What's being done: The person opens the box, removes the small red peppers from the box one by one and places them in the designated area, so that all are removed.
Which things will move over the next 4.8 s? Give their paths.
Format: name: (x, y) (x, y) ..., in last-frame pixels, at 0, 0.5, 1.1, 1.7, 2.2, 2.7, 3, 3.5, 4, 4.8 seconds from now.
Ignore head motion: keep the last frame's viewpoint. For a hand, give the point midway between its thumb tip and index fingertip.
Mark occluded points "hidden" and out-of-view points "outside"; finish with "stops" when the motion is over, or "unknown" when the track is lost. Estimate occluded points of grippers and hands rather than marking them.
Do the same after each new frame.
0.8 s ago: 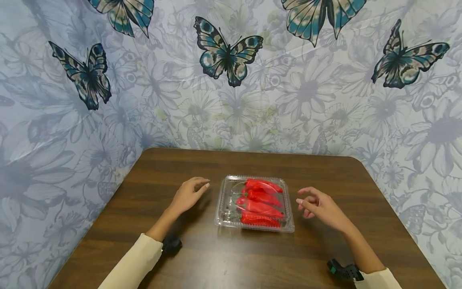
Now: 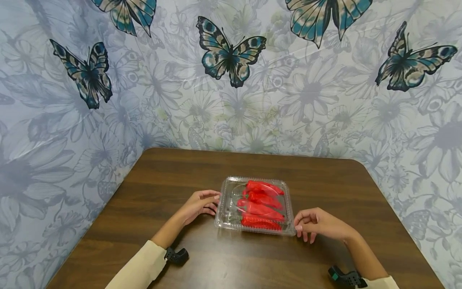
right hand: (298, 229) (295, 229) (294, 231) (294, 237) (292, 235) stops

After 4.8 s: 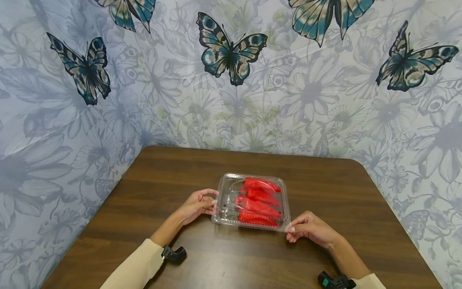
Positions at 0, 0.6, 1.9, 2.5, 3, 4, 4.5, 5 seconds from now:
right hand: (289, 233) (287, 232) (286, 232) (285, 235) (286, 235) (300, 214) (287, 193) (272, 180)

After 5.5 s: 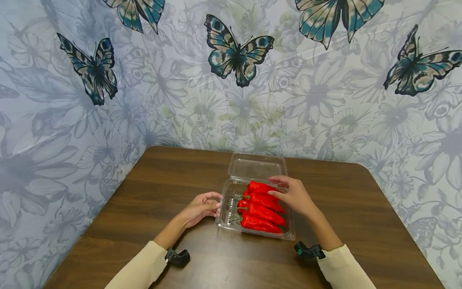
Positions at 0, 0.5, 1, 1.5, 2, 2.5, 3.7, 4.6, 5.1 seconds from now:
small red pepper: (265, 189) (265, 190) (265, 191) (265, 191) (264, 188) (265, 187) (271, 183) (294, 169) (302, 166)
right hand: (269, 188) (267, 190) (267, 192) (265, 192) (264, 189) (265, 187) (272, 180) (297, 165) (307, 163)

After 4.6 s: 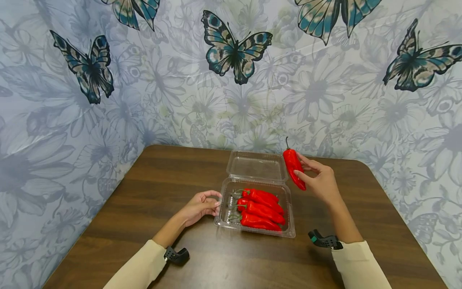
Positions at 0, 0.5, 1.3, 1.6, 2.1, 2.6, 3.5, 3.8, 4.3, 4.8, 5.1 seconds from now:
small red pepper: (294, 167) (304, 164) (304, 161) (306, 163) (310, 170) (313, 178) stops
right hand: (297, 163) (307, 161) (316, 161) (319, 163) (322, 169) (322, 176) (320, 179) (320, 179) (324, 177) (320, 165) (306, 166)

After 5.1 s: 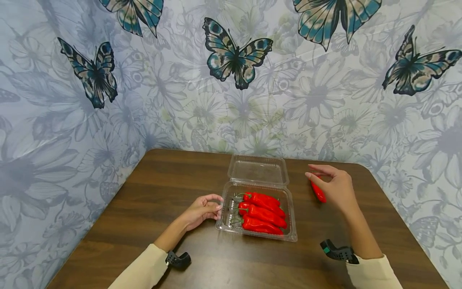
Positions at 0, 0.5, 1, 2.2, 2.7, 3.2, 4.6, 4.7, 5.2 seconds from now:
small red pepper: (268, 203) (268, 203) (268, 203) (268, 202) (268, 202) (268, 202) (283, 188) (285, 187) (296, 182)
right hand: (308, 171) (285, 181) (269, 195) (264, 201) (264, 201) (264, 201) (282, 182) (285, 181) (296, 176)

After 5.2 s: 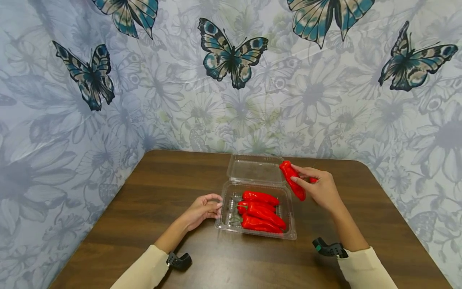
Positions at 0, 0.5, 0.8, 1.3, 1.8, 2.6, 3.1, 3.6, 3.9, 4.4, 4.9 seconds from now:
small red pepper: (293, 180) (306, 175) (312, 173) (317, 175) (323, 176) (333, 181) (336, 186) (335, 190) stops
right hand: (294, 174) (308, 168) (314, 166) (318, 167) (326, 168) (338, 173) (340, 178) (339, 182) stops

